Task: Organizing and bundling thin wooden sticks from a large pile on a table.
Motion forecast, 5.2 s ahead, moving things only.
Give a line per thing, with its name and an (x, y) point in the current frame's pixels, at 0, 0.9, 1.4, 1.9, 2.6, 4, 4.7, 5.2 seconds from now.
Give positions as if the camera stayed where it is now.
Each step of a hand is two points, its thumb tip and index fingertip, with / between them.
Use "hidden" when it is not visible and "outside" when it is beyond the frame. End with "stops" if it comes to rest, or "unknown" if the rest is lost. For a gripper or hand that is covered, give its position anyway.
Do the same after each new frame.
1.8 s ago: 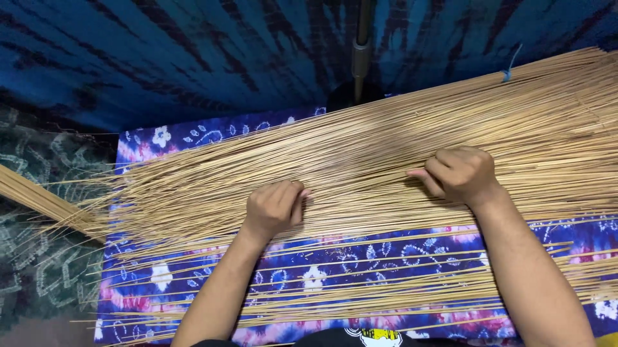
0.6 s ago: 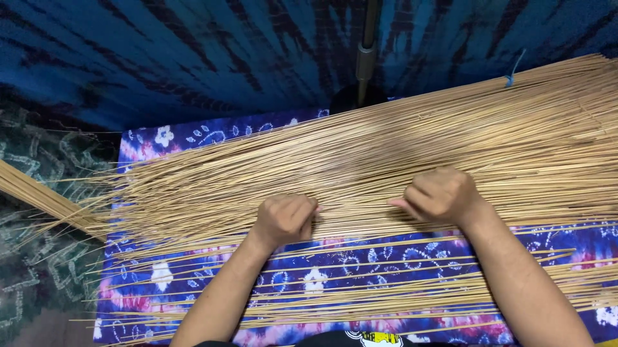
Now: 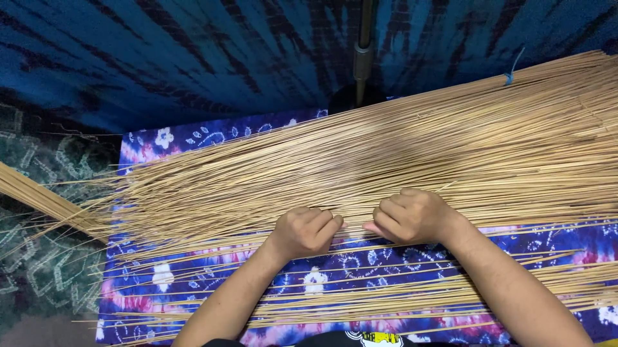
single thin wooden stick: (351, 226) (354, 223) (355, 225) (355, 229) (359, 208) (336, 189) (359, 174) (371, 217)
left hand: (330, 224)/(339, 221) (325, 222)/(333, 221) (329, 220)/(338, 220) (323, 227)/(335, 223) (312, 215)/(321, 212) (296, 189)/(296, 189) (296, 179)/(290, 181) (339, 217)/(334, 218)
right hand: (370, 224)/(384, 219) (378, 217)/(393, 219) (374, 218)/(392, 218) (370, 227)/(393, 223) (395, 205)/(419, 201) (379, 196)/(370, 188) (420, 175)/(408, 170) (407, 220)/(396, 212)

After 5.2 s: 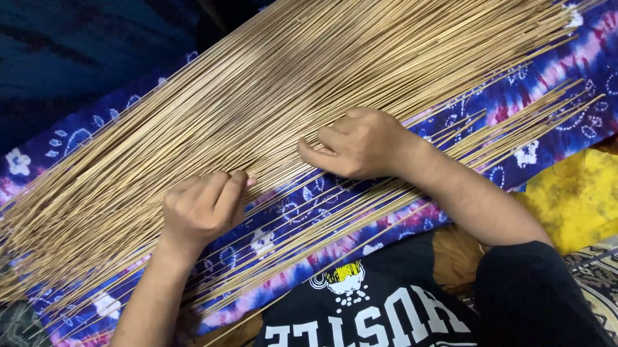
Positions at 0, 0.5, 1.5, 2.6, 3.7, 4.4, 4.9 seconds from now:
small bundle of thin wooden sticks: (338, 214) (338, 214) (317, 245) (319, 223) (303, 226) (300, 213) (302, 213)
left hand: (243, 177)/(240, 179) (196, 205)/(186, 211) (286, 292)/(276, 274) (264, 247)/(256, 242) (287, 265)/(267, 238) (294, 266)/(253, 256) (281, 262)/(256, 261)
right hand: (313, 150)/(304, 145) (343, 117)/(338, 123) (362, 259)/(340, 239) (332, 123)/(327, 126) (327, 229)/(317, 211) (321, 217)/(325, 211) (331, 217)/(335, 211)

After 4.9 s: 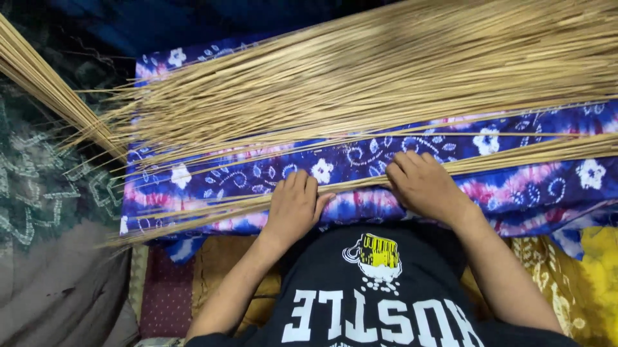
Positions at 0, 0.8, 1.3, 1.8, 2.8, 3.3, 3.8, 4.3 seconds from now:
small bundle of thin wooden sticks: (357, 184) (371, 160) (365, 39) (365, 37) (412, 51) (391, 40) (409, 44) (466, 43)
left hand: (333, 198)/(312, 191) (312, 177)/(282, 174) (279, 81)/(240, 46) (381, 152)/(353, 47) (375, 161)/(364, 167) (385, 165)/(379, 162) (392, 182)/(383, 159) (406, 195)/(389, 151)
right hand: (389, 180)/(396, 175) (451, 155)/(457, 149) (550, 66)/(562, 95) (359, 98)/(357, 114) (338, 119)/(346, 140) (339, 132)/(344, 132) (348, 148)/(348, 158) (364, 142)/(367, 147)

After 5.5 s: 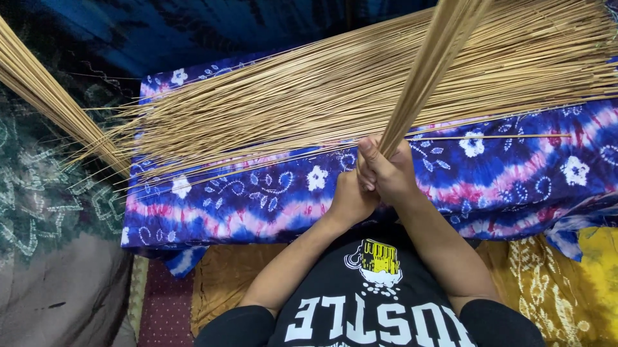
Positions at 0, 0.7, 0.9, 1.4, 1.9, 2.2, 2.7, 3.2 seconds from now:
small bundle of thin wooden sticks: (435, 53) (496, 150) (497, 152) (460, 167) (421, 160) (421, 173) (421, 176) (398, 178)
left hand: (380, 179)/(369, 195) (319, 176)/(302, 187) (294, 179)/(280, 193) (311, 191)/(303, 193) (320, 171)/(297, 177) (331, 196)/(302, 191) (327, 202)/(297, 195) (277, 201)/(249, 205)
right hand: (362, 134)/(372, 169) (487, 130)/(468, 163) (486, 132)/(470, 165) (509, 142)/(490, 173) (486, 127)/(471, 159) (487, 141)/(475, 171) (490, 146)/(480, 172) (562, 139)/(548, 163)

